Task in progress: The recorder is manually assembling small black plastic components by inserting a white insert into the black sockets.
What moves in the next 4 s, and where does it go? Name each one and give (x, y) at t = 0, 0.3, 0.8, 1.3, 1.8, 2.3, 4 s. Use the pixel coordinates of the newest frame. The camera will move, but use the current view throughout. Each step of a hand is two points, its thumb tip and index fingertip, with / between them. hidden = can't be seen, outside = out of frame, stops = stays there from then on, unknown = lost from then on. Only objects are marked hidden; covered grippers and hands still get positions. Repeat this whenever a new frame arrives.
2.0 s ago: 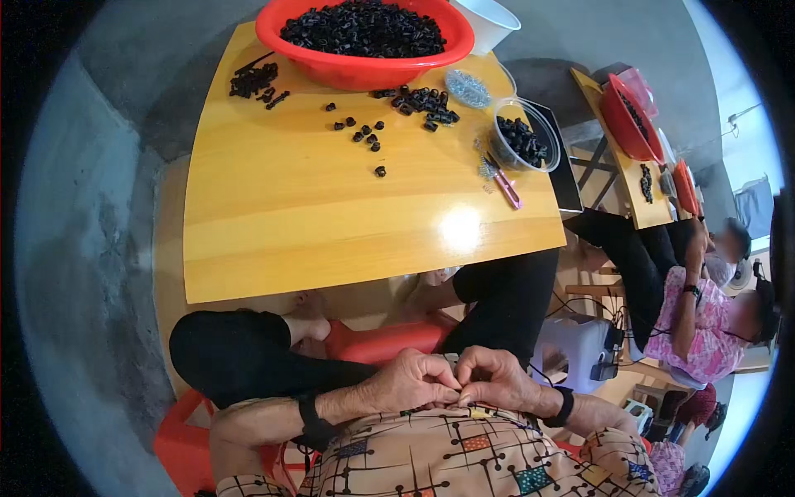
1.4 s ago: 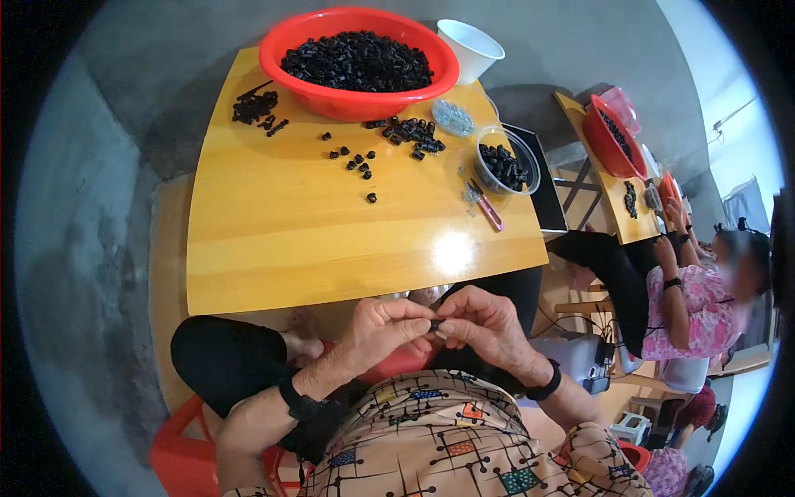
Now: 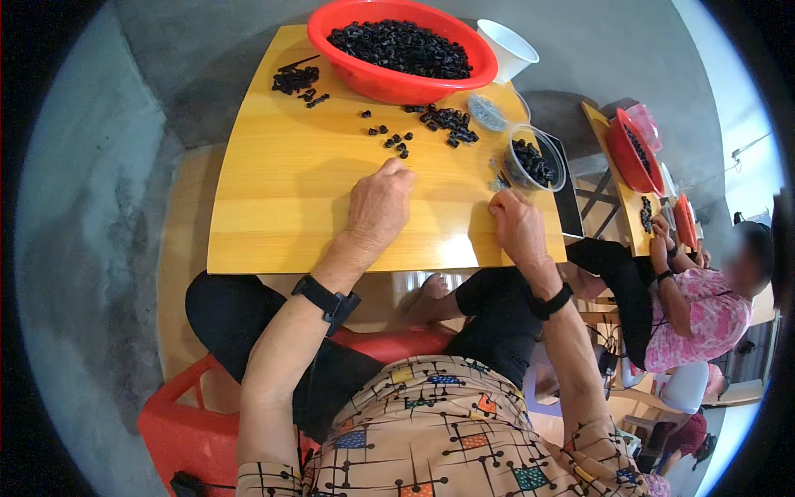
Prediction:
small black plastic cap: (399, 188) (395, 194) (392, 199) (396, 198) hidden hidden (344, 156)
left hand: (409, 190)/(410, 180) (401, 200)/(397, 191) (398, 207)/(393, 196) (398, 206)/(397, 195) (392, 193)/(389, 188) (387, 163)/(382, 154) unknown
right hand: (495, 207)/(499, 207) (462, 221)/(468, 216) (455, 225)/(462, 207) (459, 222)/(464, 212) (456, 221)/(458, 216) (452, 223)/(456, 219) unknown

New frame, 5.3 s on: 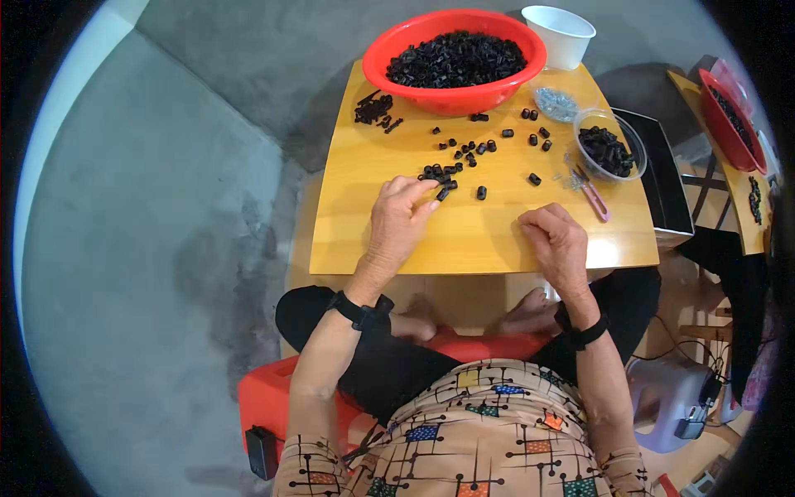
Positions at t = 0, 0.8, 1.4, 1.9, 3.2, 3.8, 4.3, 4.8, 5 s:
black plastic socket: (443, 194) (455, 209) (486, 248) (489, 270) (487, 282) (479, 282) (467, 265) (458, 249) (458, 248)
tiny silvery insert: hidden hidden (497, 253) (494, 269) hidden hidden hidden hidden hidden
left hand: (429, 203)/(429, 184) (449, 215)/(450, 206) (480, 249)/(483, 244) (482, 268)/(486, 272) (481, 275)/(485, 285) (475, 280)/(482, 284) (459, 263)/(471, 267) (447, 245)/(458, 251) (448, 243)/(458, 249)
right hand: (532, 226)/(531, 222) (533, 231)/(536, 220) (504, 258)/(504, 252) (496, 275)/(500, 266) (491, 283)/(497, 283) (478, 284)/(488, 277) (468, 266)/(473, 260) (493, 182)/(494, 185) (494, 162)/(498, 155)

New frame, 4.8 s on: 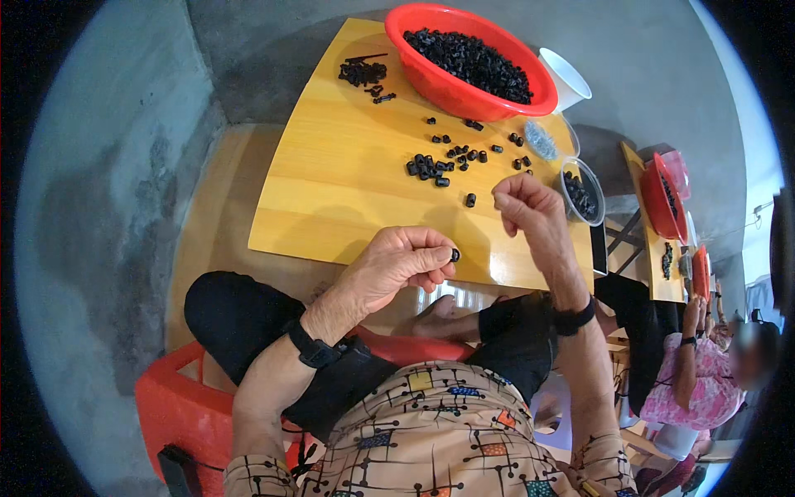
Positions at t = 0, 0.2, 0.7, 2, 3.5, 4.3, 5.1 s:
black plastic socket: (455, 255) (453, 253) (454, 250) (453, 249) (455, 254) (482, 299) (496, 397)
small black plastic cap: hidden hidden (463, 162) (503, 226) (486, 256) (486, 299) (500, 306)
left hand: (446, 248)/(450, 256) (446, 246)/(449, 253) (447, 245)/(450, 252) (445, 245)/(450, 253) (450, 251)/(453, 255) (475, 297)/(476, 296) (501, 397)/(491, 402)
right hand: (499, 197)/(497, 200) (489, 175)/(490, 170) (469, 167)/(475, 165) (507, 229)/(507, 222) (489, 255)/(490, 245) (486, 296)/(491, 295) (500, 400)/(502, 385)

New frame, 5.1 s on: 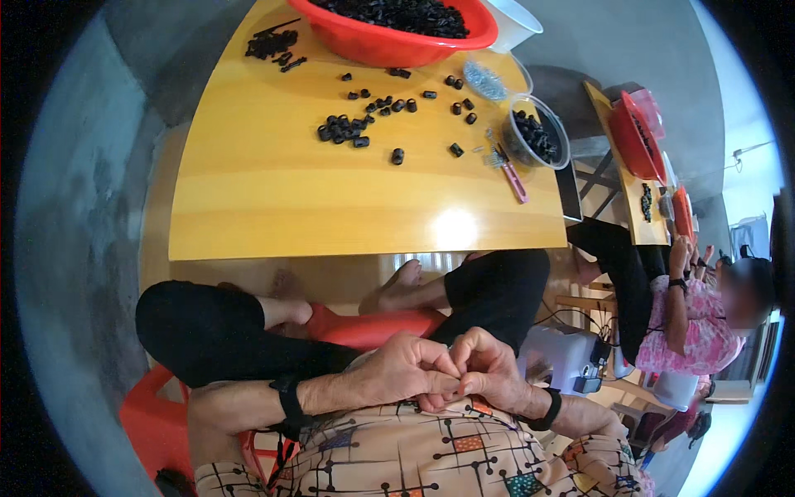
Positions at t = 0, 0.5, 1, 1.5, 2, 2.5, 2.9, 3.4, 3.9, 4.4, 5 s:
black plastic socket: (458, 383) (454, 288) hidden hidden hidden hidden hidden hidden hidden hidden hidden
black plastic socket: (360, 142) (360, 142) (360, 142) (362, 145) (367, 156) hidden hidden hidden (356, 178) (391, 232) (406, 261)
small black plastic cap: hidden hidden hidden (364, 122) (405, 161) (410, 169) stops
tiny silvery insert: hidden hidden hidden hidden hidden hidden hidden hidden hidden (418, 238) (408, 268)
left hand: (463, 384)/(455, 388) (439, 285)/(448, 282) (349, 159)/(354, 153) (358, 153)/(359, 132) (364, 160)/(361, 151) (376, 172)/(374, 154) (394, 168)/(392, 160) (385, 174)/(382, 158) (353, 185)/(347, 177) (384, 232)/(392, 227) (400, 254)/(404, 256)
right hand: (462, 387)/(466, 367) (467, 280)/(467, 281) (537, 133)/(533, 126) (383, 123)/(378, 117) (422, 163)/(418, 156) (431, 183)/(428, 163) (482, 217)/(481, 206) (483, 152)/(485, 147) (478, 186)/(480, 187) (429, 239)/(429, 233) (420, 266)/(420, 262)

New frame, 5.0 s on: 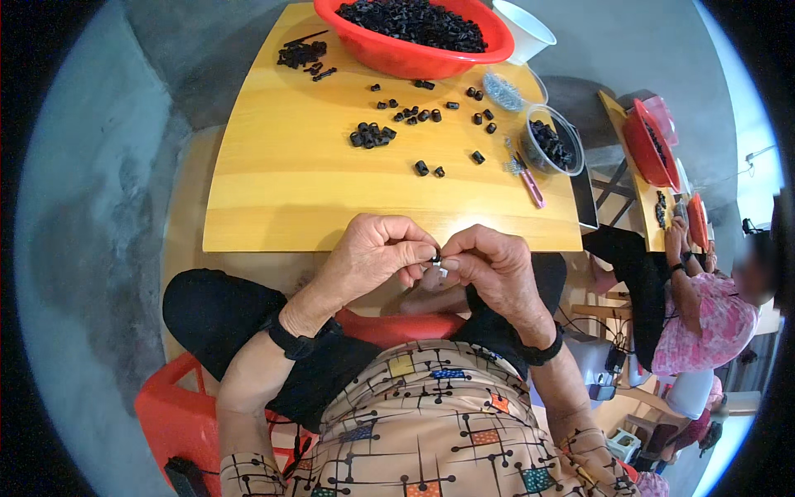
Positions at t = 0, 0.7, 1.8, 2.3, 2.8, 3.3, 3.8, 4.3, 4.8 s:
black plastic socket: (435, 256) (440, 263) (440, 262) (432, 249) (423, 235) (425, 235) (440, 250) (447, 256) (464, 324)
small black plastic cap: (439, 171) (439, 171) (439, 171) (439, 171) (440, 170) (464, 209) (451, 252) (453, 252) (467, 324)
left hand: (430, 248)/(434, 251) (439, 252)/(440, 255) (437, 261)/(441, 257) (426, 248)/(432, 251) (415, 230)/(421, 232) (417, 232)/(427, 230) (433, 251)/(440, 246) (439, 257)/(446, 254) (460, 323)/(459, 322)
right hand: (448, 261)/(449, 256) (444, 270)/(451, 260) (442, 263)/(449, 256) (432, 247)/(436, 238) (451, 169)/(449, 163) (470, 207)/(466, 199) (460, 247)/(455, 242) (459, 254)/(455, 240) (465, 337)/(475, 319)

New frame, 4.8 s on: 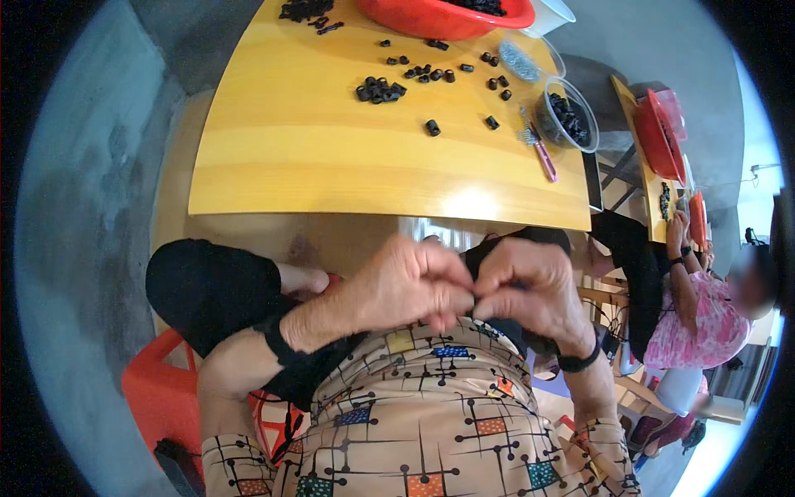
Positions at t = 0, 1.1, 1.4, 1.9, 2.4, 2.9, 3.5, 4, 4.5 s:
black plastic socket: (432, 128) (437, 129) (431, 136) (421, 145) (414, 142) (422, 166) (440, 208) (444, 214) (443, 202)
tiny silvery insert: hidden hidden hidden hidden hidden (492, 168) (451, 211) hidden hidden
left hand: (468, 298)/(467, 297) (443, 137)/(447, 118) (433, 141)/(434, 132) (419, 151)/(419, 142) (418, 148)/(414, 133) (418, 171)/(418, 161) (437, 219)/(440, 201) (445, 223)/(441, 210) (443, 214)/(442, 202)
right hand: (473, 313)/(485, 294) (594, 109)/(592, 106) (541, 142)/(544, 135) (515, 141)/(518, 136) (535, 149)/(538, 143) (499, 175)/(502, 169) (457, 210)/(460, 209) (455, 217)/(460, 213) (446, 196)/(449, 191)

